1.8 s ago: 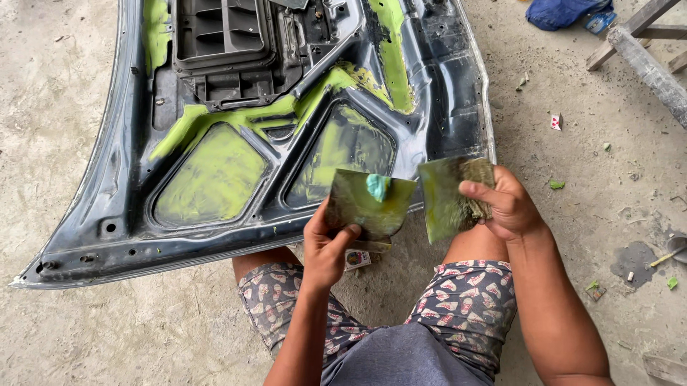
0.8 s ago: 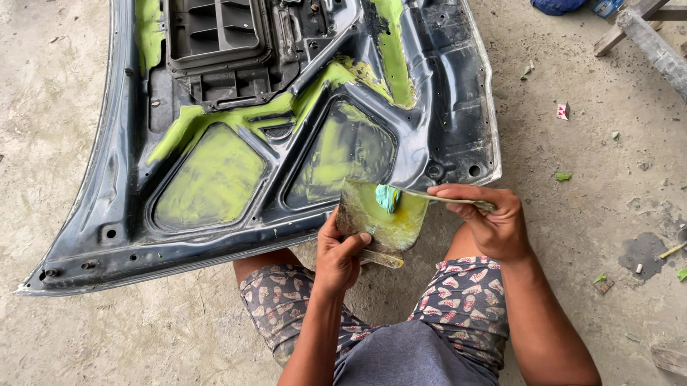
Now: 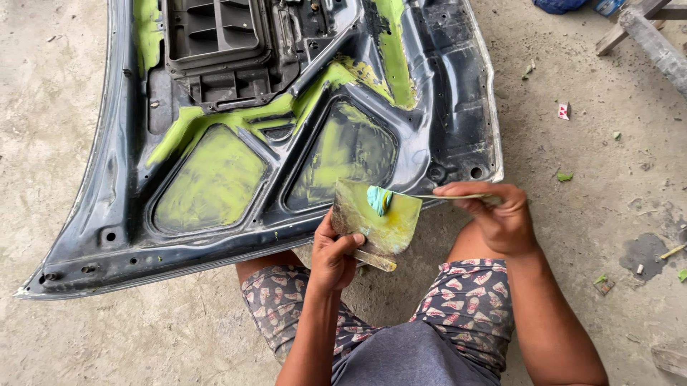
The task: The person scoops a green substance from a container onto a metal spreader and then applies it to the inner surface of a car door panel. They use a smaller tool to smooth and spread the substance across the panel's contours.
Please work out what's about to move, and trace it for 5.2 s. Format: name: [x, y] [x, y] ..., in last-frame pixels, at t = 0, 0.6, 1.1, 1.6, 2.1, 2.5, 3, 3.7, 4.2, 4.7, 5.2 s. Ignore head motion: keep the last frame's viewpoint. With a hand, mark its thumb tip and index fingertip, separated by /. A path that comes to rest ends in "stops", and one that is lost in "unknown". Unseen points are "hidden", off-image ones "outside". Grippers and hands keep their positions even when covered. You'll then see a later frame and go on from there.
metal mixing plate with green putty: [376, 219] [360, 207] [386, 220] [358, 209] [395, 219] [376, 224] [382, 207] [354, 208] [358, 213] [360, 212] [402, 243]
metal spreader with crusted grip: [456, 197] [467, 199] [468, 203] [461, 185] [429, 203] [429, 209] [458, 176] [387, 217] [392, 222] [403, 215] [437, 201]
left hand: [363, 237]/[353, 210] [347, 228]/[337, 203] [365, 240]/[362, 202] [353, 233]/[338, 198] [389, 251]/[388, 206] [381, 243]/[372, 207] [368, 234]/[354, 198] [364, 231]/[341, 197] [366, 237]/[347, 204] [370, 237]/[349, 203] [383, 262]/[374, 236]
right hand: [451, 198]/[443, 194] [481, 196]/[478, 177] [480, 187]/[470, 170] [458, 186]/[466, 169] [421, 207]/[421, 189] [458, 219]/[427, 225] [466, 182]/[458, 160] [402, 232]/[376, 217] [411, 231]/[388, 216] [422, 226]/[401, 216] [443, 202]/[427, 209]

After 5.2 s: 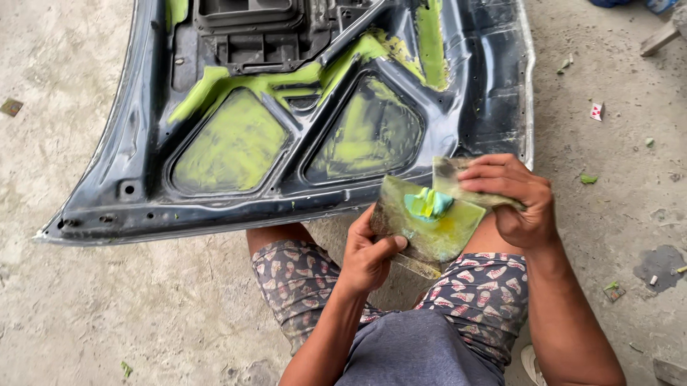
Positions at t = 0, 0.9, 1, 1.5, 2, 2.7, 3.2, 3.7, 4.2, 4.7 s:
metal mixing plate with green putty: [427, 223] [421, 209] [418, 209] [425, 212] [388, 176] [414, 206] [404, 187] [433, 212] [412, 201] [414, 199]
metal spreader with crusted grip: [472, 182] [467, 197] [496, 201] [483, 176] [430, 203] [487, 190] [491, 200] [512, 173] [513, 181] [505, 189]
left hand: [406, 241]/[399, 214] [410, 236]/[420, 189] [401, 234]/[402, 189] [405, 231]/[400, 205] [382, 203]/[371, 163] [395, 218]/[389, 188] [387, 203]/[383, 171] [403, 226]/[416, 196] [394, 212]/[387, 177] [394, 210]/[391, 184]
right hand: [478, 184]/[461, 190] [454, 190]/[449, 187] [482, 203]/[474, 194] [492, 183]/[471, 183] [443, 223]/[414, 207] [484, 183]/[472, 188] [502, 184]/[501, 177] [520, 160]/[524, 162] [526, 191]/[526, 173] [519, 189]/[500, 188]

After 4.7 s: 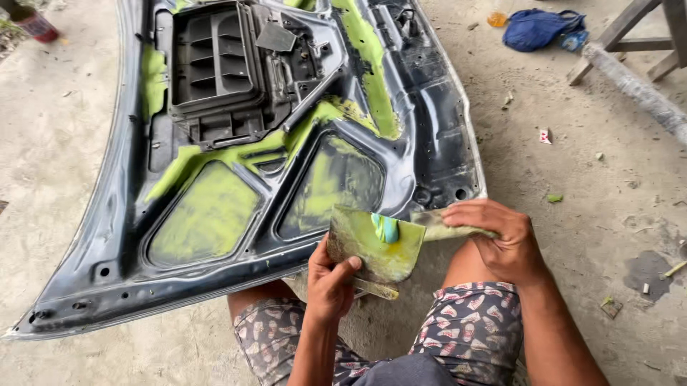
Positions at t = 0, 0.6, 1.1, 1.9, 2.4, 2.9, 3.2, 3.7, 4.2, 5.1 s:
metal mixing plate with green putty: [375, 246] [412, 248] [396, 243] [370, 230] [381, 253] [393, 269] [354, 236] [348, 233] [350, 232] [352, 249]
metal spreader with crusted grip: [451, 225] [470, 232] [449, 228] [418, 225] [438, 233] [427, 223] [405, 236] [388, 238] [388, 231] [410, 231]
left hand: [357, 259]/[352, 234] [388, 264]/[391, 232] [375, 260]/[375, 233] [377, 252]/[358, 216] [370, 269]/[366, 242] [375, 285]/[374, 258] [354, 255]/[340, 227] [351, 254]/[335, 225] [351, 253]/[334, 224] [356, 264]/[350, 239]
right hand: [464, 223]/[445, 224] [466, 218]/[437, 203] [448, 206]/[445, 184] [417, 217]/[415, 213] [446, 238]/[438, 228] [437, 227]/[419, 231] [425, 251]/[411, 231] [408, 253]/[390, 234] [407, 247]/[387, 226] [431, 243]/[408, 243]

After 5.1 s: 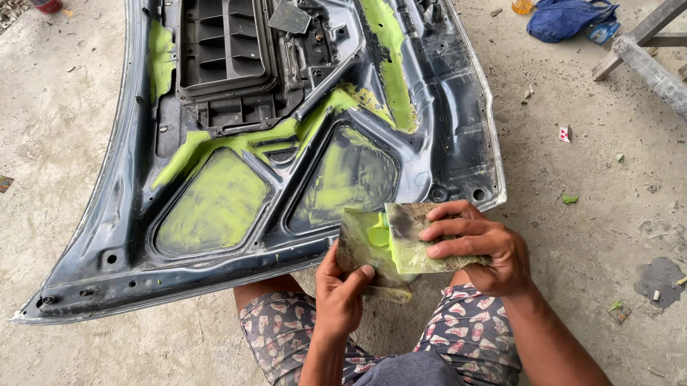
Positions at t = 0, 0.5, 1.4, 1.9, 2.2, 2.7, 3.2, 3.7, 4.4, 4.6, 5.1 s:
metal mixing plate with green putty: [367, 251] [369, 242] [374, 254] [381, 242] [369, 228] [359, 231] [368, 251] [359, 233] [373, 253] [382, 261] [352, 232]
metal spreader with crusted grip: [432, 238] [464, 194] [433, 244] [466, 213] [405, 241] [400, 247] [433, 235] [459, 211] [437, 246] [435, 230] [394, 232]
left hand: [370, 267]/[365, 240] [359, 261]/[349, 232] [381, 272]/[376, 239] [371, 261]/[360, 232] [375, 249]/[364, 218] [362, 255]/[347, 224] [370, 268]/[365, 241] [353, 253]/[342, 226] [373, 271]/[371, 237] [376, 277]/[375, 254] [361, 255]/[347, 222]
right hand: [452, 251]/[430, 251] [474, 206]/[464, 199] [448, 279]/[423, 256] [475, 220]/[460, 201] [423, 272]/[396, 237] [417, 258]/[397, 237] [453, 248]/[429, 248] [468, 216]/[465, 206] [446, 281]/[433, 259] [455, 260]/[426, 242] [416, 259]/[396, 225]

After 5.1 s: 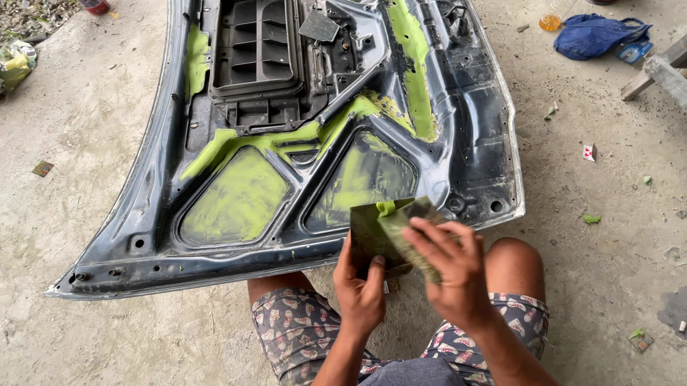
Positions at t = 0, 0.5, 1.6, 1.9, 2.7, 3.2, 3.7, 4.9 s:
metal mixing plate with green putty: [372, 233] [378, 237] [371, 232] [400, 239] [393, 248] [382, 239] [381, 239] [411, 246]
metal spreader with crusted grip: [413, 236] [412, 239] [457, 223] [435, 232] [464, 215] [417, 237] [413, 245] [452, 238]
left hand: [380, 255]/[368, 223] [385, 260]/[369, 223] [369, 254]/[358, 222] [393, 273]/[392, 221] [379, 268]/[370, 242] [386, 263]/[369, 226] [384, 264]/[371, 227] [404, 279]/[400, 230]
right hand: [433, 265]/[416, 229] [431, 264]/[407, 231] [465, 223]/[461, 215] [430, 227]/[425, 228] [470, 217]/[458, 208] [434, 255]/[420, 229] [427, 267]/[409, 237] [447, 232]/[443, 233]

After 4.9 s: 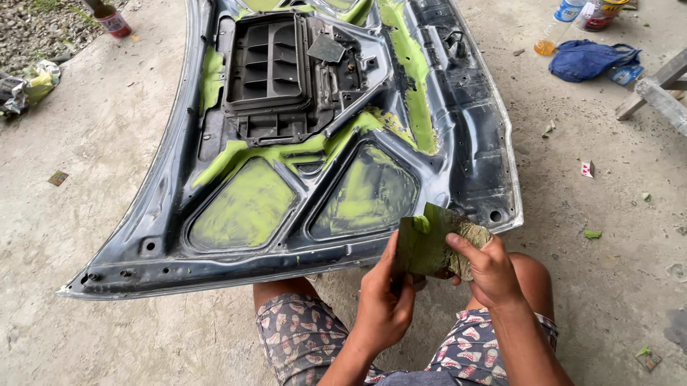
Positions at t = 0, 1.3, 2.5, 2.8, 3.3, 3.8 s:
metal mixing plate with green putty: [412, 246] [392, 234] [419, 237] [431, 190] [513, 181] [550, 196]
metal spreader with crusted grip: [452, 241] [431, 247] [472, 199] [512, 189] [538, 166] [599, 141]
left hand: [406, 278]/[402, 230] [391, 257]/[378, 223] [397, 243]/[403, 222] [424, 206]/[410, 184] [511, 202]/[496, 172] [560, 205]/[541, 192]
right hand: [447, 236]/[443, 237] [445, 265]/[438, 236] [487, 213]/[464, 203] [518, 186]/[509, 179] [539, 171]/[533, 153] [632, 146]/[597, 154]

